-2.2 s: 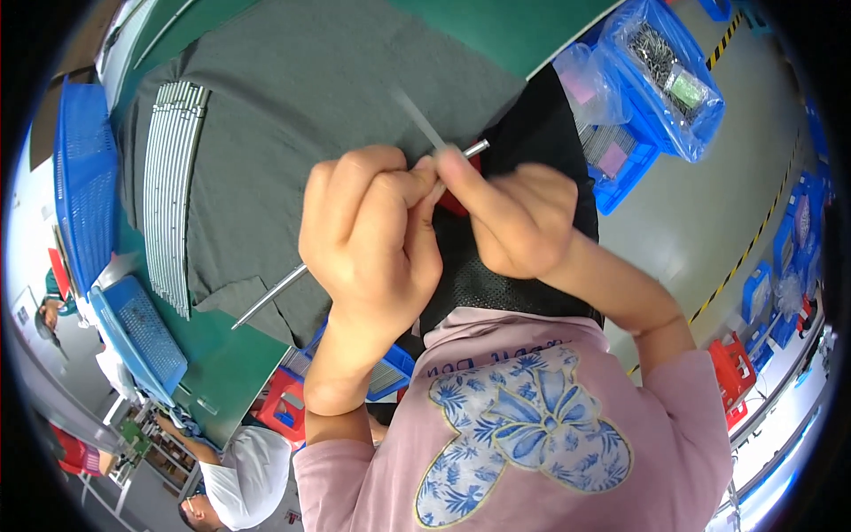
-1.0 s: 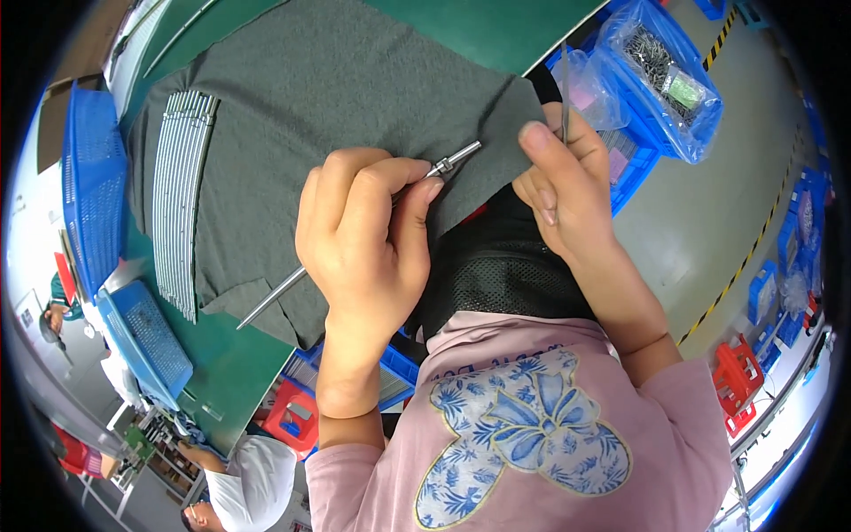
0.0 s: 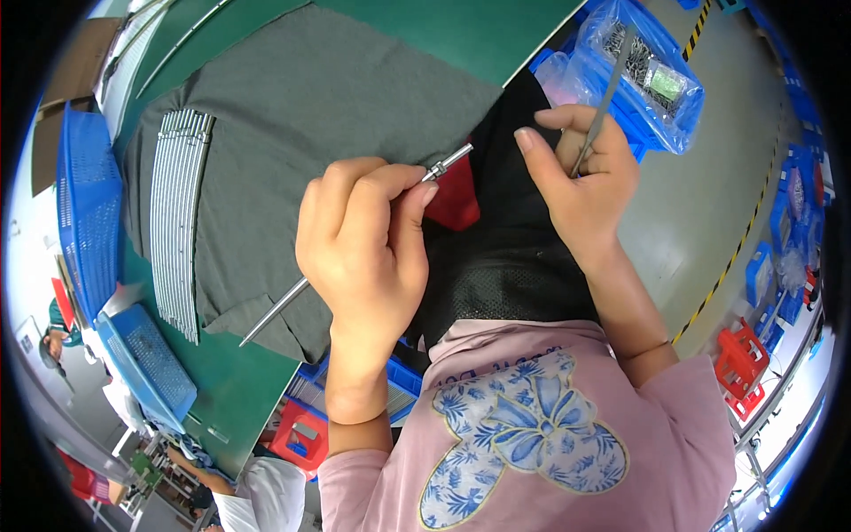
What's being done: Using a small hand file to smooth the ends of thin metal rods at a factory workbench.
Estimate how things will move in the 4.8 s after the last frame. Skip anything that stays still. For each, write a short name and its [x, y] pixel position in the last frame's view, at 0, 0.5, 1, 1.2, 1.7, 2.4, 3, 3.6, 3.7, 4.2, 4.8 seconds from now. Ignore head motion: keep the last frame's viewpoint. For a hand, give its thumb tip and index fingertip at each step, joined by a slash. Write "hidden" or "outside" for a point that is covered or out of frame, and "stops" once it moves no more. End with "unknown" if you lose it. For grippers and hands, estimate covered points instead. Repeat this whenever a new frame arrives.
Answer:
small flat hand file: [602, 109] [528, 99] [517, 100] [538, 104] [498, 152] [462, 158] [462, 168] [459, 173] [463, 173] [464, 186] [460, 182]
left hand: [421, 184]/[411, 179] [418, 191]/[408, 186] [423, 196]/[414, 182] [421, 191]/[416, 180] [426, 183]/[424, 173] [431, 178]/[425, 163] [427, 180]/[425, 170] [425, 187]/[422, 173] stops
right hand: [517, 132]/[534, 112] [467, 164]/[465, 145] [461, 167]/[467, 153] [482, 169]/[487, 135] [494, 224]/[505, 134] [491, 226]/[472, 169] [495, 224]/[461, 181] [504, 244]/[465, 186] [504, 241]/[470, 187] [482, 222]/[454, 184] [478, 216]/[448, 176]

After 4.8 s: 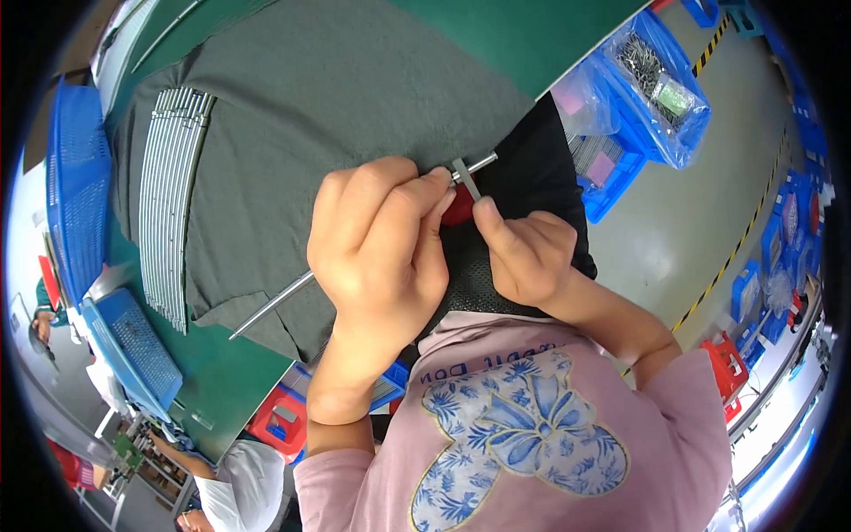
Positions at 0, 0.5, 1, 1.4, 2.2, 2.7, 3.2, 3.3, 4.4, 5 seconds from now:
small flat hand file: [469, 184] [451, 146] [431, 110] [459, 163] [438, 140] [432, 143] [435, 153] [423, 138] [572, 119] [610, 104]
left hand: [433, 193]/[435, 180] [432, 196]/[436, 181] [434, 192]/[436, 184] [433, 189]/[433, 185] [429, 189]/[429, 185] [424, 190]/[427, 185] [427, 187]/[424, 193] [427, 190]/[422, 199] [425, 187]/[418, 175] [432, 182]/[428, 174]
right hand: [483, 218]/[459, 179] [476, 207]/[450, 172] [468, 193]/[440, 156] [474, 205]/[449, 173] [460, 188]/[434, 168] [451, 184]/[429, 165] [456, 186]/[435, 166] [444, 183]/[419, 164] [530, 147]/[525, 156] [488, 123]/[516, 121]

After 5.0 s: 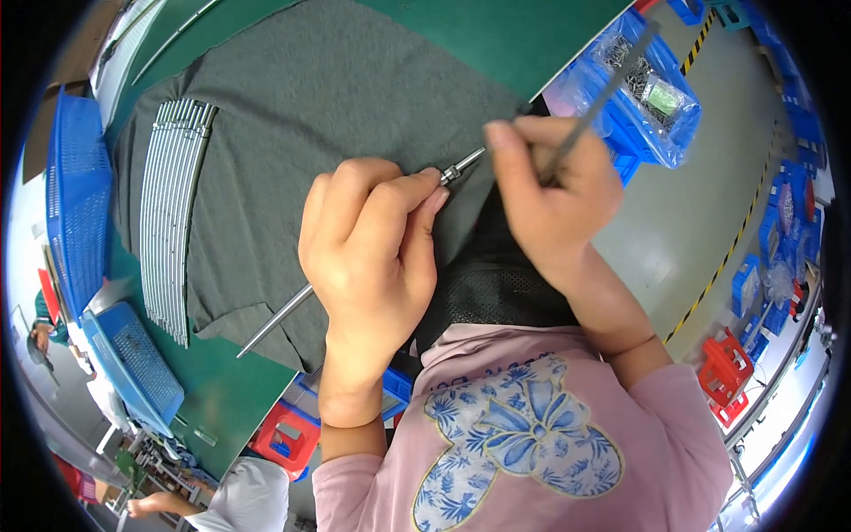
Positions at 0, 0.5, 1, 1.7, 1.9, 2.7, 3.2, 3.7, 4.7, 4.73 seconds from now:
small flat hand file: [597, 106] [548, 144] [470, 153] [471, 174] [443, 140] [436, 149] [458, 180] [463, 188] [439, 148] [455, 168]
right hand: [483, 132]/[509, 129] [515, 215]/[538, 134] [503, 240]/[490, 168] [523, 246]/[484, 195] [519, 234]/[474, 181] [517, 245]/[474, 186] [530, 262]/[484, 204] [526, 259]/[481, 202] [521, 239]/[468, 182] [528, 252]/[479, 197]

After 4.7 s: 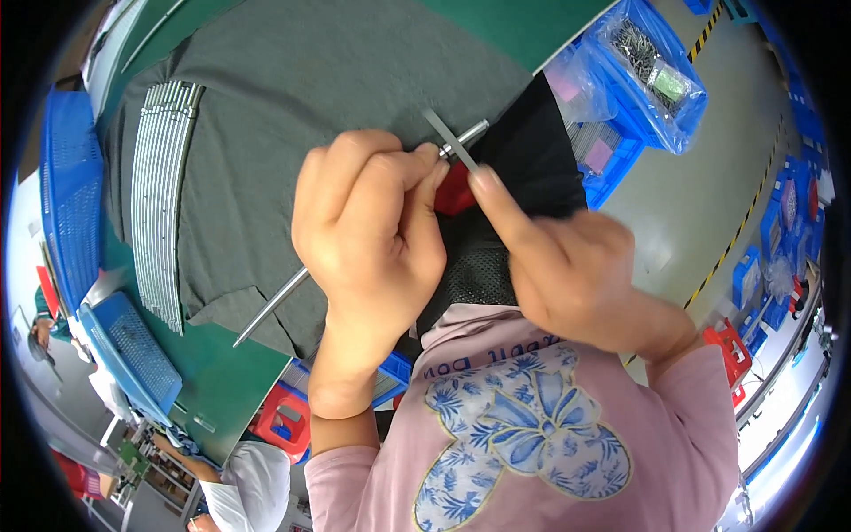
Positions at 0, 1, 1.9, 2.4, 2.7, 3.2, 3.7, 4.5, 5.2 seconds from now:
small flat hand file: [455, 145] [424, 129] [575, 110] [466, 90] [613, 86] [610, 111] [616, 116] [561, 123] [472, 154]
thin metal rod: [359, 223] [374, 213] [373, 214] [388, 209] [304, 288] [40, 206] [129, 41] [157, 1] [157, 1]
thin metal rod: hidden hidden hidden hidden hidden hidden hidden [175, 224] [341, 232]
left hand: [427, 171]/[423, 165] [424, 170]/[421, 167] [423, 178]/[415, 172] [427, 167]/[424, 164] [431, 168]/[428, 160] outside [274, 5]/outside [191, 184]/[177, 185] [399, 191]/[404, 169]
right hand: [531, 234]/[481, 175] [513, 223]/[464, 159] [569, 165]/[560, 128] [438, 143]/[476, 144] [544, 102]/[565, 106] [572, 129]/[578, 126] [583, 136]/[588, 137] [575, 159]/[562, 140] [513, 202]/[489, 155]

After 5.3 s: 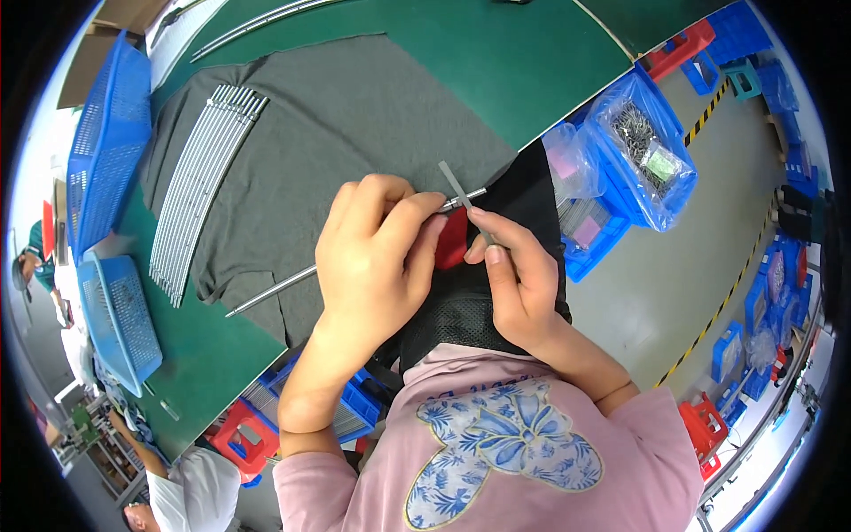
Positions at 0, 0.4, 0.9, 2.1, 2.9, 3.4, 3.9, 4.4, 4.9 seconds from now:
small flat hand file: [465, 202] [463, 202] [473, 218] [475, 227] [454, 175] [447, 167] [469, 223] [443, 167] [447, 178]
thin metal rod: [356, 247] [359, 249] [364, 252] [370, 251] [372, 250] stops
left hand: [426, 220]/[433, 204] [439, 216]/[441, 205] [442, 220]/[444, 209] [439, 218]/[441, 213] [436, 218]/[437, 214] [439, 215]/[436, 218] stops
right hand: [492, 247]/[474, 208] [485, 253]/[469, 211] [493, 273]/[474, 230] [487, 271]/[468, 234] [479, 250]/[464, 206] [474, 245]/[458, 196] [484, 269]/[466, 228] [471, 253]/[459, 205] [473, 249]/[459, 198]

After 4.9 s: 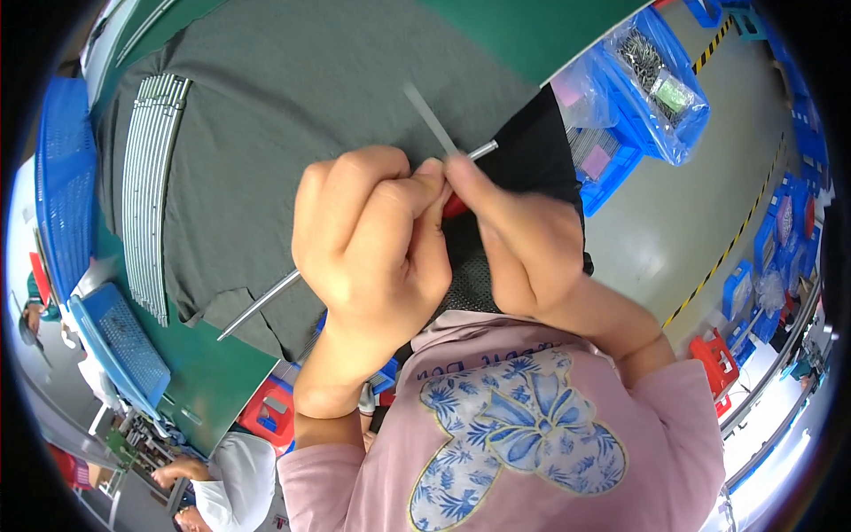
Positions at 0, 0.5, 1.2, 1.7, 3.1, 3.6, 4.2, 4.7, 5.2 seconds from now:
small flat hand file: [436, 126] [471, 183] [416, 105] [463, 189] [572, 109] [524, 120] [522, 105] [488, 163] [469, 160]
left hand: [430, 175]/[425, 188] [431, 172]/[427, 185] [427, 173]/[423, 187] [424, 174]/[416, 185] [429, 183]/[425, 193] [432, 196]/[432, 203] [426, 188]/[427, 177] [427, 182]/[431, 165] [427, 192]/[434, 162]
right hand: [479, 211]/[455, 154] [494, 232]/[468, 190] [468, 202]/[439, 151] [507, 237]/[486, 199] [558, 163]/[533, 166] [529, 181]/[514, 151] [538, 182]/[527, 133] [523, 245]/[503, 176] [511, 239]/[484, 175]

